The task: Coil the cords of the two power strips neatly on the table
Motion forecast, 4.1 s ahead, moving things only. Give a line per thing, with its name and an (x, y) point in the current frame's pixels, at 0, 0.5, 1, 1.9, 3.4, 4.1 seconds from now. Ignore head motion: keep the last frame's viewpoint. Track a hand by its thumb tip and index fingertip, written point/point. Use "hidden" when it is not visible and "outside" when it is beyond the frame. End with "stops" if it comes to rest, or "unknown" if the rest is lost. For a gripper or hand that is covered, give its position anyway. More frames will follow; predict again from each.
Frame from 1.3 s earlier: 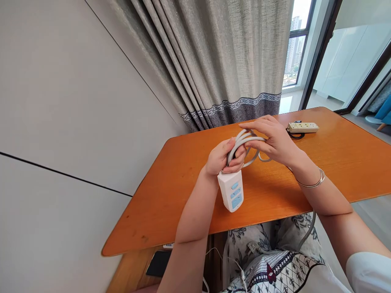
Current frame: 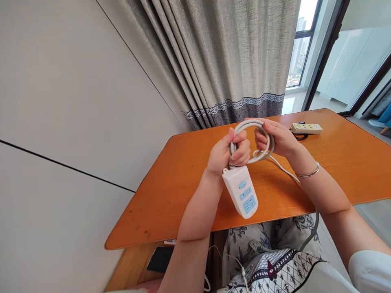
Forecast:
white power strip with blue sockets and grey cord: (241, 191) (244, 182) (241, 184) (250, 177) (208, 153) (239, 181)
left hand: (234, 122)/(235, 144) (217, 115)/(239, 132) unknown
right hand: (260, 123)/(244, 126) (251, 127)/(240, 128) (252, 125)/(240, 137) (240, 135)/(240, 147) (239, 154)/(233, 148) (255, 147)/(239, 139)

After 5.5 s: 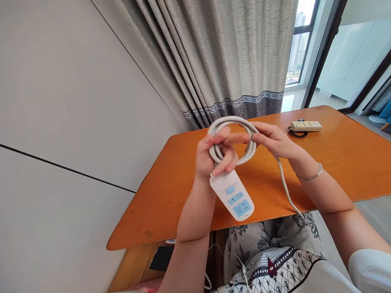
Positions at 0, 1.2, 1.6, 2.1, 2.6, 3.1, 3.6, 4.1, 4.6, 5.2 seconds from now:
white power strip with blue sockets and grey cord: (233, 195) (218, 162) (228, 176) (224, 187) (228, 192) (229, 191) (220, 161) (229, 172) (239, 187) (238, 177)
left hand: (213, 130)/(217, 146) (203, 129)/(211, 127) (246, 145)/(252, 135) (260, 150)/(260, 158) (244, 157)/(243, 161) (194, 125)/(214, 138) (184, 121)/(194, 124) (244, 140)/(249, 132) (243, 127)/(243, 143) (243, 120)/(246, 132)
right hand: (249, 137)/(234, 129) (245, 152)/(235, 149) (243, 162)/(240, 163) (263, 155)/(261, 150) (263, 143)/(253, 140) (247, 126)/(237, 140) (249, 163)/(241, 153) (243, 152)/(246, 153) (256, 126)/(250, 103) (253, 116)/(252, 125)

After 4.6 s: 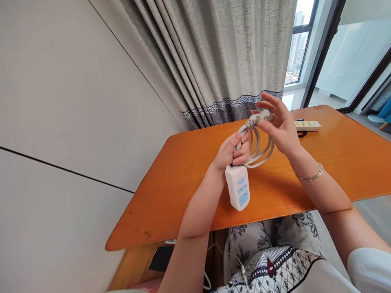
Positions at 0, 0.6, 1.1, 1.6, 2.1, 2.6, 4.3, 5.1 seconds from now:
white power strip with blue sockets and grey cord: (238, 187) (237, 177) (249, 172) (244, 159) (240, 141) (247, 133) (240, 131) (244, 131)
left hand: (242, 127)/(242, 143) (242, 120)/(246, 132) (228, 114)/(240, 127) (203, 111)/(217, 131) (221, 116)/(223, 130) (232, 123)/(242, 126) (217, 130)/(223, 132) (223, 126)/(229, 125)
right hand: (255, 126)/(248, 103) (252, 116)/(251, 125) (261, 108)/(253, 124) (240, 138)/(237, 138) (245, 150)/(245, 130) (256, 121)/(253, 118) (246, 131)/(252, 124) (249, 130)/(254, 124)

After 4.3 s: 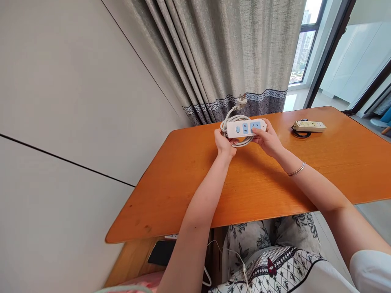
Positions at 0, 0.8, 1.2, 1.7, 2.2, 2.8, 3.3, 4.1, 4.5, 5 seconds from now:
white power strip with blue sockets and grey cord: (246, 129) (249, 128) (253, 131) (330, 149) (328, 151) stops
left hand: (221, 127)/(227, 129) (227, 123)/(233, 122) (233, 127)/(239, 127) (253, 136)/(256, 135) (260, 144)/(262, 143) (248, 151)/(249, 151) (247, 161)/(250, 159) stops
right hand: (251, 128)/(257, 122) (254, 127)/(259, 122) (259, 130)/(263, 125) (333, 150)/(345, 146) (335, 151)/(340, 150) (297, 153)/(297, 145) (249, 174)/(248, 161) stops

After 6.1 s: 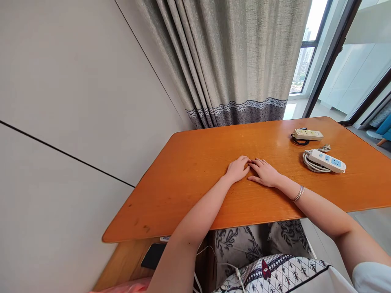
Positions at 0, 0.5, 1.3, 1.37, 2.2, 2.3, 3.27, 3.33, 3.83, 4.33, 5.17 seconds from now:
white power strip with blue sockets and grey cord: (326, 161) (326, 161) (326, 161) (326, 161) (309, 165) (307, 165) (300, 162) (305, 161) (328, 161) (335, 156) (338, 154)
left hand: (248, 166)/(251, 162) (248, 166)/(251, 162) (248, 167)/(251, 163) (249, 167)/(251, 163) (251, 167)/(251, 157) (256, 170)/(256, 156) unknown

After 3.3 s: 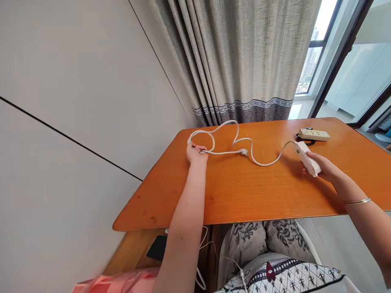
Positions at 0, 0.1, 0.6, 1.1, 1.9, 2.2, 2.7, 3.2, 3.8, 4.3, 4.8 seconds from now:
white power strip with blue sockets and grey cord: (308, 159) (313, 157) (338, 157) (344, 155) (348, 151) (351, 149) stops
cream power strip with black cord: (314, 135) (314, 135) (314, 135) (314, 135) (314, 135) (310, 134) (296, 127) (283, 112) (318, 116) (349, 144) (362, 161)
right hand: (304, 153)/(301, 159) (310, 151)/(306, 158) (334, 163)/(337, 154) (350, 159)/(344, 151) unknown

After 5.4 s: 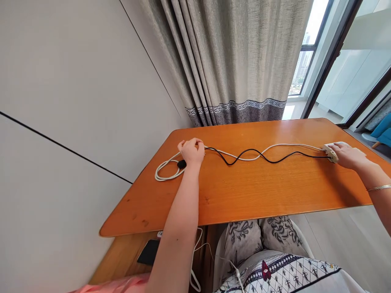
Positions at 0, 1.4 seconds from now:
white power strip with blue sockets and grey cord: (333, 146) (310, 150)
cream power strip with black cord: (334, 153) (324, 161)
left hand: (198, 142)/(202, 145) (227, 144)/(226, 145)
right hand: (331, 155)/(325, 148) (272, 51)/(285, 74)

